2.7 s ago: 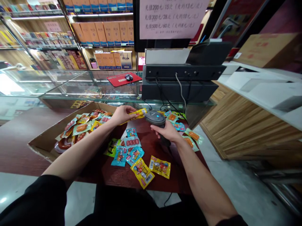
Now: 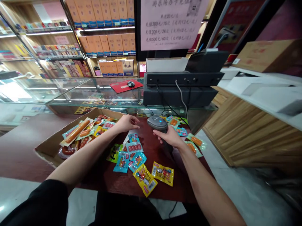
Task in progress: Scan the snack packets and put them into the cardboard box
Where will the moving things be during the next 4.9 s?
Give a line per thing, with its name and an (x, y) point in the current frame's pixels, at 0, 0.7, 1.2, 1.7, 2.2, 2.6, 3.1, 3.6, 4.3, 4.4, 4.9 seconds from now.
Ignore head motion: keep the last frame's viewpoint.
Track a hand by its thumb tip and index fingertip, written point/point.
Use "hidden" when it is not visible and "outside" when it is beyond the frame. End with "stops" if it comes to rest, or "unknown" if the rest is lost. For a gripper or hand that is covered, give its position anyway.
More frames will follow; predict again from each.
grey handheld barcode scanner: (158, 124) (157, 126) (154, 127) (154, 127) (154, 127) (153, 128) (153, 128) (156, 126) stops
light blue mini sausage packet: (134, 148) (137, 145) (136, 125) (137, 124) (137, 123) (116, 115) (79, 140) stops
blue snack packet: (134, 137) (134, 137) (134, 137) (134, 137) (134, 137) (134, 137) (134, 137) (134, 137) (136, 139) (138, 139) (139, 127)
left hand: (140, 128)/(139, 124) (135, 152)/(141, 146) (140, 126)/(138, 123) (139, 125)/(137, 122) (139, 125)/(136, 121) (117, 117)/(114, 114) (74, 114)/(72, 114) (133, 118)/(130, 118) (138, 145)/(132, 141) (138, 145)/(134, 140) (139, 130)/(137, 128)
right hand: (153, 131)/(156, 134) (152, 132)/(153, 134) (150, 135)/(153, 136) (150, 135)/(153, 136) (150, 134)/(153, 135) (149, 135)/(152, 137) (148, 136)/(151, 138) (151, 133)/(154, 136) stops

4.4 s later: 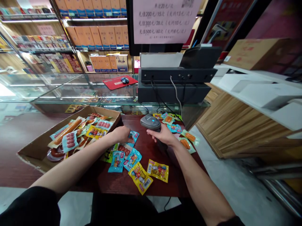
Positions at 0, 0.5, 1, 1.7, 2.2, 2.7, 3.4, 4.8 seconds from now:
grey handheld barcode scanner: (151, 123) (151, 123) (150, 124) (150, 124) (149, 125) (149, 124) (165, 116) (147, 127)
blue snack packet: (133, 137) (134, 125) (133, 119) (133, 119) (98, 111) (97, 114) (95, 117) (95, 117)
lime green snack packet: hidden hidden hidden hidden hidden hidden (163, 133) (127, 118)
left hand: (133, 143)/(129, 138) (134, 128)/(132, 125) (135, 122)/(130, 119) (135, 122)/(130, 119) (96, 107)/(91, 108) (104, 112)/(100, 112) (150, 122)/(145, 120) (128, 118)/(126, 114)
right hand: (147, 131)/(149, 133) (146, 131)/(148, 132) (145, 132)/(147, 132) (145, 132)/(148, 132) (144, 133)/(147, 134) (144, 132)/(147, 134) (159, 122)/(161, 125) (142, 136)/(145, 136)

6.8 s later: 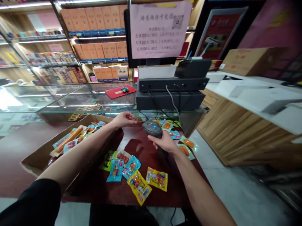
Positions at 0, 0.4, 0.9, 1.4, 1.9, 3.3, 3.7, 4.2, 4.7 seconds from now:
grey handheld barcode scanner: (152, 129) (172, 121) (174, 120) (160, 127) (144, 136) (143, 136) (141, 137) (144, 134) (146, 134)
yellow snack packet: (156, 123) (156, 123) (156, 124) (143, 131) (124, 127) (102, 120) hidden hidden hidden
left hand: (138, 123)/(134, 119) (157, 125)/(153, 123) (157, 126)/(156, 122) (143, 131)/(141, 128) (126, 128)/(120, 125) (103, 121)/(96, 119) (90, 118)/(88, 119) (124, 136)/(121, 134) (133, 168)/(138, 159)
right hand: (148, 136)/(150, 137) (166, 126)/(167, 130) (169, 125)/(170, 129) unknown

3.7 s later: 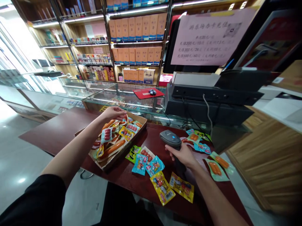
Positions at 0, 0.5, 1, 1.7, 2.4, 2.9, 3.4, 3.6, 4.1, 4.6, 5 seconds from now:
grey handheld barcode scanner: (171, 140) (174, 138) (176, 139) (179, 139) (179, 139) (179, 139) (173, 141) (179, 149) (227, 195) (203, 179) (179, 156)
blue snack packet: (155, 166) (155, 166) (155, 166) (161, 127) (161, 127) (159, 125) hidden hidden hidden hidden hidden
yellow snack packet: (182, 187) (182, 187) (182, 187) (182, 187) (182, 187) (182, 187) (182, 187) (182, 187) (180, 183) (177, 143) (160, 134)
left hand: (128, 113)/(124, 113) (155, 135)/(151, 133) (157, 168)/(162, 161) (161, 126)/(155, 125) (161, 126)/(154, 125) (159, 124)/(152, 123) (115, 114)/(114, 112) (131, 128)/(130, 125) (179, 192)/(190, 184) (180, 146)/(173, 140) (161, 136)/(152, 131)
right hand: (165, 145)/(168, 149) (168, 145)/(171, 148) (170, 145)/(173, 147) (173, 145)/(177, 148) (173, 145)/(177, 148) (172, 145)/(176, 148) (166, 150)/(170, 152) (169, 161)/(176, 163) (211, 202)/(217, 204) (190, 186)/(195, 186) (169, 163)/(175, 166)

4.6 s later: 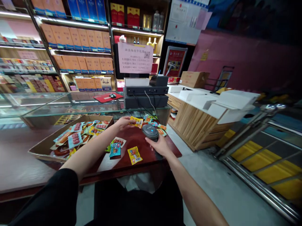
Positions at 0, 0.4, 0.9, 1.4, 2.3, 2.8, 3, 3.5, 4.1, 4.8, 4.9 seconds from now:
grey handheld barcode scanner: (151, 132) (137, 125) (136, 126) (127, 126) (130, 127) (152, 132) (155, 134) (152, 133) (141, 131) (140, 131) (136, 130)
yellow snack packet: (136, 122) (124, 119) (122, 120) (101, 117) hidden hidden hidden hidden hidden hidden hidden
yellow snack packet: (135, 155) (135, 155) (135, 155) (135, 155) (135, 155) (135, 155) (133, 155) (134, 135) (128, 128) (126, 127) (123, 127)
left hand: (138, 123)/(134, 121) (125, 119)/(118, 119) (123, 120)/(116, 119) (101, 117)/(94, 118) (117, 127)/(115, 128) (140, 153)/(140, 146) (135, 157)/(138, 151) (135, 135)/(131, 132) (128, 128)/(123, 125) (126, 127)/(120, 125) (123, 126)/(116, 124)
right hand: (146, 138)/(149, 138) (132, 131)/(137, 133) (131, 131)/(135, 133) (122, 132)/(126, 134) (125, 133)/(129, 134) (147, 137)/(151, 139) (150, 139)/(153, 141) (148, 138)/(150, 140) (137, 137)/(140, 138) (135, 137)/(138, 138) (132, 137)/(135, 138)

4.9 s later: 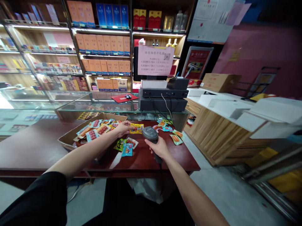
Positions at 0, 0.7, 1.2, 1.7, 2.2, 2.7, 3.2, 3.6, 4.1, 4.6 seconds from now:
grey handheld barcode scanner: (150, 134) (121, 130) (143, 132) (162, 139) (167, 142) (165, 142) (162, 143) (161, 138) (154, 126) (135, 119)
yellow-backed mini sausage packet: (132, 143) (132, 143) (132, 143) (135, 145) (147, 142) (147, 135) (147, 135) (147, 131) (143, 120) (111, 117)
left hand: (137, 128)/(130, 125) (91, 123)/(88, 124) (128, 127)/(125, 127) (137, 148)/(134, 143) (143, 144)/(147, 141) (148, 136)/(146, 135) (148, 136)/(146, 134) (149, 131)/(145, 130) (143, 122)/(139, 120) (111, 117)/(109, 118)
right hand: (145, 140)/(148, 141) (117, 137)/(121, 137) (139, 138)/(142, 139) (157, 144)/(159, 145) (162, 147)/(164, 149) (161, 148)/(163, 149) (157, 149)/(159, 149) (156, 142)/(159, 144) (150, 131)/(152, 134) (129, 125)/(131, 124)

